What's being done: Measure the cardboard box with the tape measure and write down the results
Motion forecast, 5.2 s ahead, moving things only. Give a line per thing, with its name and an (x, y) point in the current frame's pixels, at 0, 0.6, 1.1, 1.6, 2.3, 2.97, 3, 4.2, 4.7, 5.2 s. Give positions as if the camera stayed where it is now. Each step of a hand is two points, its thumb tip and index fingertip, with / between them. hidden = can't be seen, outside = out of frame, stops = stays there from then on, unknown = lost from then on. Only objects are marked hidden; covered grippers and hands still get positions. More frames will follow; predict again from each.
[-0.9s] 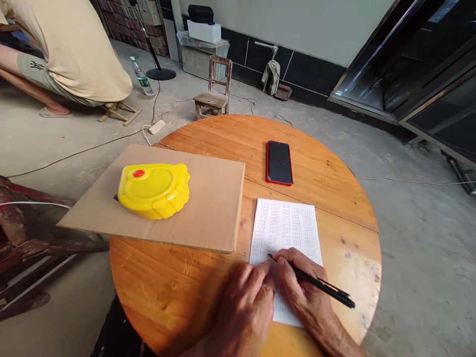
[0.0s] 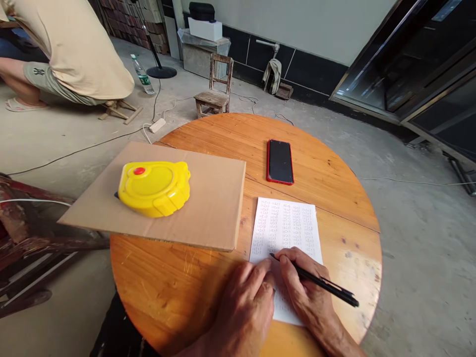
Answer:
black pen: (315, 280) (314, 278) (321, 275) (318, 276) (316, 279) (321, 278) (321, 278) (321, 277) (321, 277) (334, 280)
right hand: (282, 257)/(275, 264) (282, 257)/(275, 265) (288, 254)/(279, 260) (286, 255)/(278, 262) (284, 256)/(276, 266) (289, 256)/(281, 263) (288, 256)/(280, 263) (290, 256)/(282, 262) (289, 256)/(281, 264) (296, 254)/(288, 260)

